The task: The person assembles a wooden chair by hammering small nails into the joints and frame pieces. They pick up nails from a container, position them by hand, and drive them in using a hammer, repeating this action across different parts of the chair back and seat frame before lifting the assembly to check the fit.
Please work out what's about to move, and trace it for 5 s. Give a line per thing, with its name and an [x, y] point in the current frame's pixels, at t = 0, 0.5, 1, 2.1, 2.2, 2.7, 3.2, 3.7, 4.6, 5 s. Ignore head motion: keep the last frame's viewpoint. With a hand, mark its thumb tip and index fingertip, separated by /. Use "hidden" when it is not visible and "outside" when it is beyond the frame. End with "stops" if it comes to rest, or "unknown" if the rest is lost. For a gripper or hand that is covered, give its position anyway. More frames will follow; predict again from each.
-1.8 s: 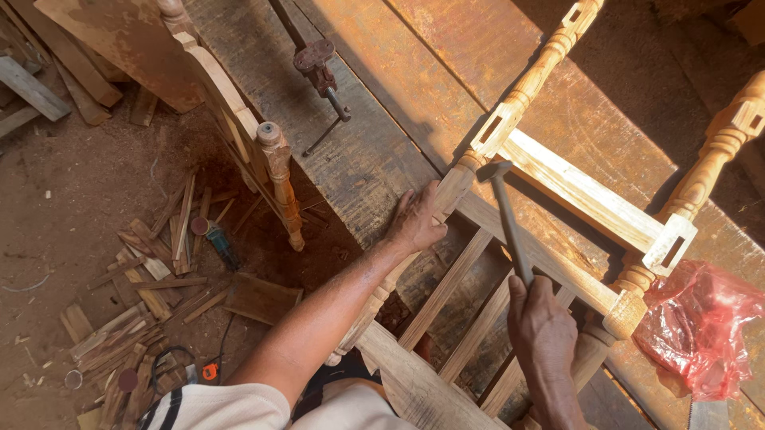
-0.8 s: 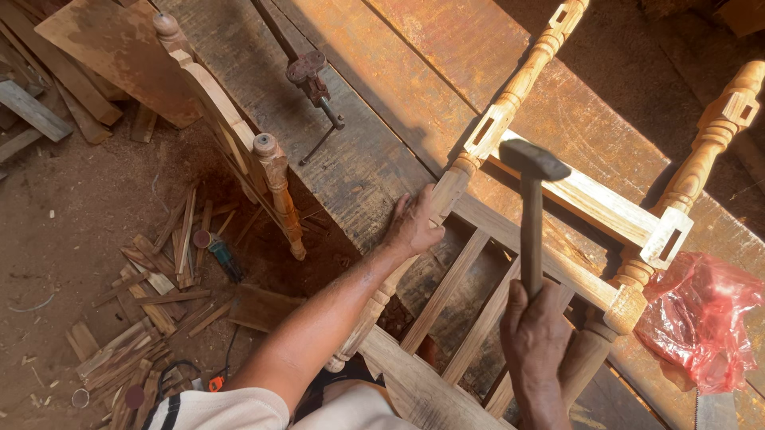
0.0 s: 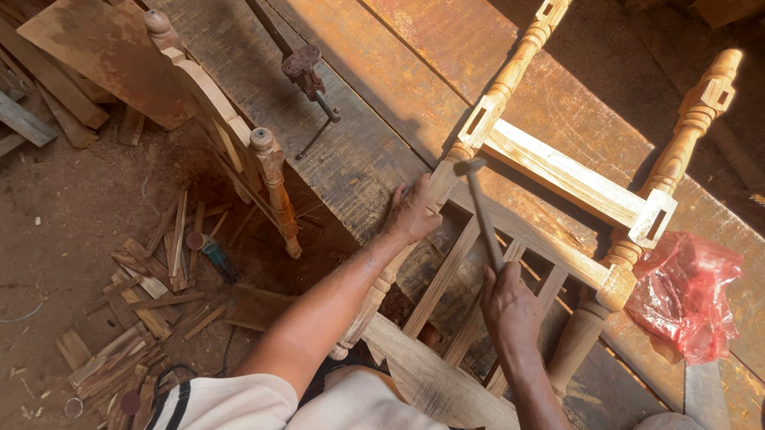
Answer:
small hammer with wooden handle: [485, 222] [541, 294] [541, 326] stops
left hand: [438, 219]/[426, 174] [452, 218]/[471, 184] [440, 220]/[461, 192] [435, 241]/[443, 202] [434, 240]/[439, 202] [436, 241]/[441, 205] outside/[628, 411] outside/[590, 429] [526, 417]/[536, 416] [533, 429]/[538, 421]
right hand: [489, 267]/[502, 282] [539, 342]/[553, 340] outside outside outside outside outside outside outside outside

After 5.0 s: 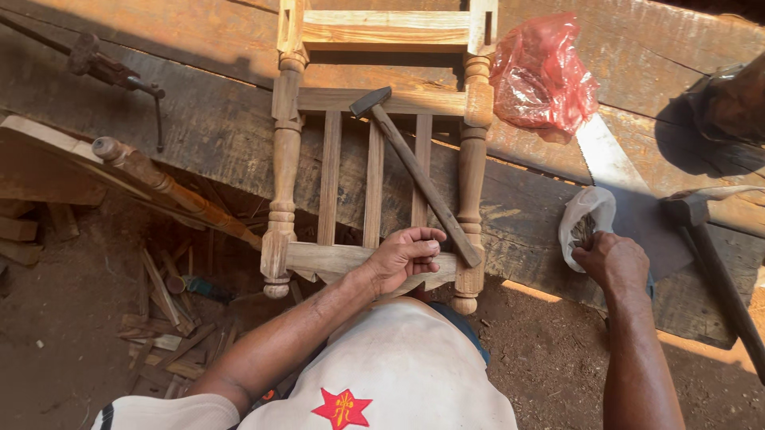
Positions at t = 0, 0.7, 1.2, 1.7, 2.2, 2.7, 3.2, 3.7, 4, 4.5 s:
small hammer with wooden handle: [418, 176] [418, 176] [418, 176] [418, 176] [418, 176] [418, 176] [417, 151] [396, 127] [369, 120] [344, 125]
left hand: [435, 244]/[441, 237] [448, 232]/[459, 229] [455, 225]/[468, 223] [443, 208]/[462, 213] [412, 226]/[423, 230] [373, 225]/[382, 219] [280, 138]/[285, 136] [283, 91]/[286, 87] [287, 94]/[289, 89] [288, 97]/[288, 92]
right hand: [571, 253]/[580, 247] [602, 236]/[607, 245] [593, 231]/[602, 223] [463, 227]/[465, 207] [427, 225]/[425, 205] [368, 217]/[372, 190] [418, 193]/[447, 174] [385, 182]/[392, 187] [353, 174]/[368, 170] [346, 160]/[371, 164]

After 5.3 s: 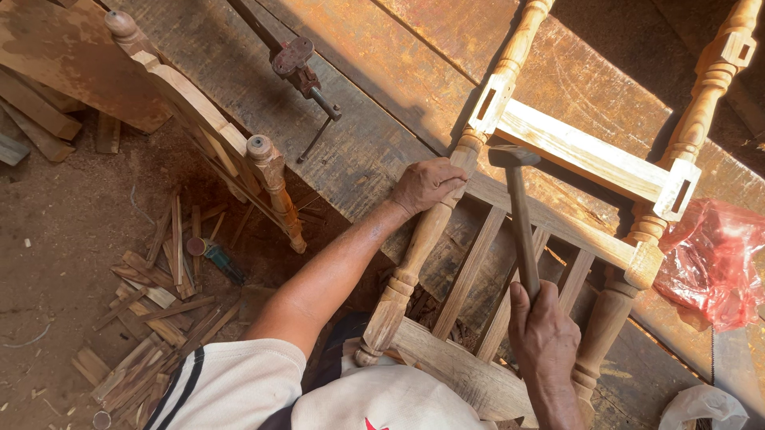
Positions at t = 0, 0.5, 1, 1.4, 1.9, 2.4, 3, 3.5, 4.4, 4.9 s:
small hammer with wooden handle: [522, 229] [495, 238] [494, 233] [502, 244] [494, 251] [532, 249] [488, 252] [496, 249] [557, 252] [546, 243]
left hand: [463, 180]/[461, 177] [461, 182]/[461, 178] [452, 191]/[433, 196] [449, 190]/[432, 198] [451, 199]/[430, 206] [450, 199]/[430, 205] [449, 198]/[430, 206] stops
right hand: [516, 289]/[527, 300] [500, 286]/[510, 304] [486, 286]/[492, 286] [486, 302]/[489, 302] [479, 308]/[486, 315] [500, 322]/[505, 329] [478, 306]/[487, 321] [479, 310]/[488, 315] [507, 323]/[507, 328] [508, 317]/[519, 325]

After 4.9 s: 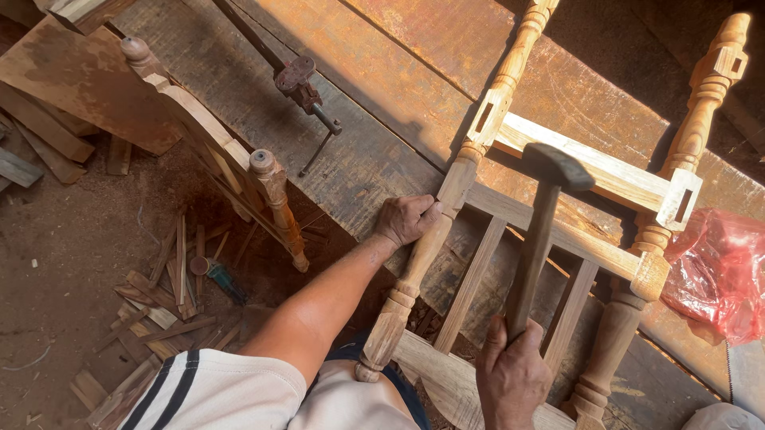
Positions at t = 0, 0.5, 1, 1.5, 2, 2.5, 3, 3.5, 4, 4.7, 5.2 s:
small hammer with wooden handle: [534, 248] [486, 254] [504, 272] [490, 295] [490, 295] [490, 295] [504, 274] [495, 249] [488, 270] [476, 246] [469, 241]
left hand: [440, 203]/[424, 212] [441, 205]/[423, 212] [422, 178]/[417, 201] [422, 218]/[443, 245] [434, 242]/[450, 270] [417, 300]/[428, 298] [445, 201]/[449, 197] [458, 173]/[461, 170] [460, 172]/[463, 170] [460, 175]/[461, 173] [462, 178]/[463, 173]
right hand: [499, 322]/[511, 331] [480, 309]/[490, 331] [502, 321]/[524, 319] [427, 283]/[436, 276] [423, 286]/[432, 284] [425, 310]/[448, 300] [495, 337]/[522, 339] [462, 323]/[483, 319] [455, 332]/[447, 343] [459, 310]/[470, 322] [464, 300]/[472, 325]

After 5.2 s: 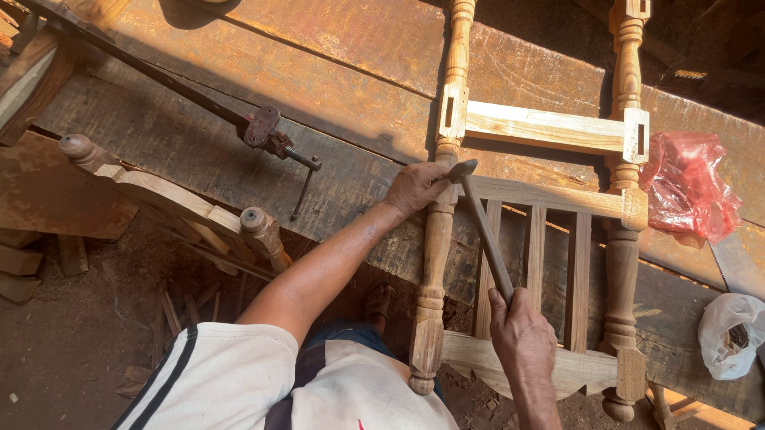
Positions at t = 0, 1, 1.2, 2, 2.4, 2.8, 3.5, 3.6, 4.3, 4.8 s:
small hammer with wooden handle: [486, 239] [523, 223] [498, 238] [491, 244] [571, 298] outside outside outside outside outside
handful of small nails: hidden hidden hidden hidden [438, 285] [497, 391] outside outside outside hidden
left hand: [452, 180]/[449, 176] [439, 232]/[425, 233] [439, 232]/[425, 233] [439, 234]/[423, 238] [414, 242]/[455, 255] [452, 340]/[520, 357] [516, 425]/outside [520, 427]/outside [544, 420]/outside outside
right hand: [496, 292]/[510, 312] [513, 297]/[518, 305] [491, 297]/[498, 306] [493, 301]/[502, 316] [514, 337]/[517, 341] [532, 418]/[531, 404] outside outside outside outside

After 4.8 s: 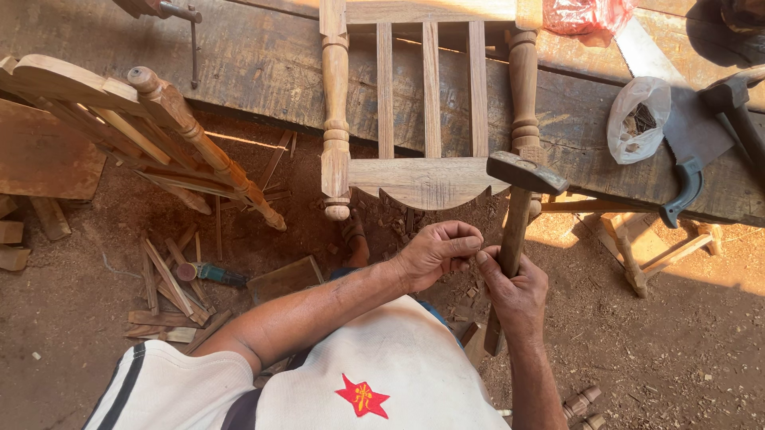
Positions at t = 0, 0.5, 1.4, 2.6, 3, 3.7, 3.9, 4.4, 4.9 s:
small hammer with wooden handle: [512, 239] [558, 233] [535, 208] [556, 202] [552, 195] [545, 199] [584, 190] [581, 210] [549, 198]
left hand: [474, 239]/[479, 240] [350, 179]/[353, 180] [431, 125]/[425, 130] [513, 150]/[511, 146] [511, 153]/[509, 149] [502, 128]/[504, 125] [504, 122]/[504, 119] [502, 125]/[503, 124] [502, 129]/[503, 127]
right hand: [482, 258]/[483, 260] [530, 226]/[535, 228] [515, 198]/[520, 212] [561, 235]/[570, 237] [559, 231]/[571, 243] [554, 230]/[567, 247] [585, 231]/[590, 239] [577, 233]/[582, 238] [553, 228]/[562, 245]

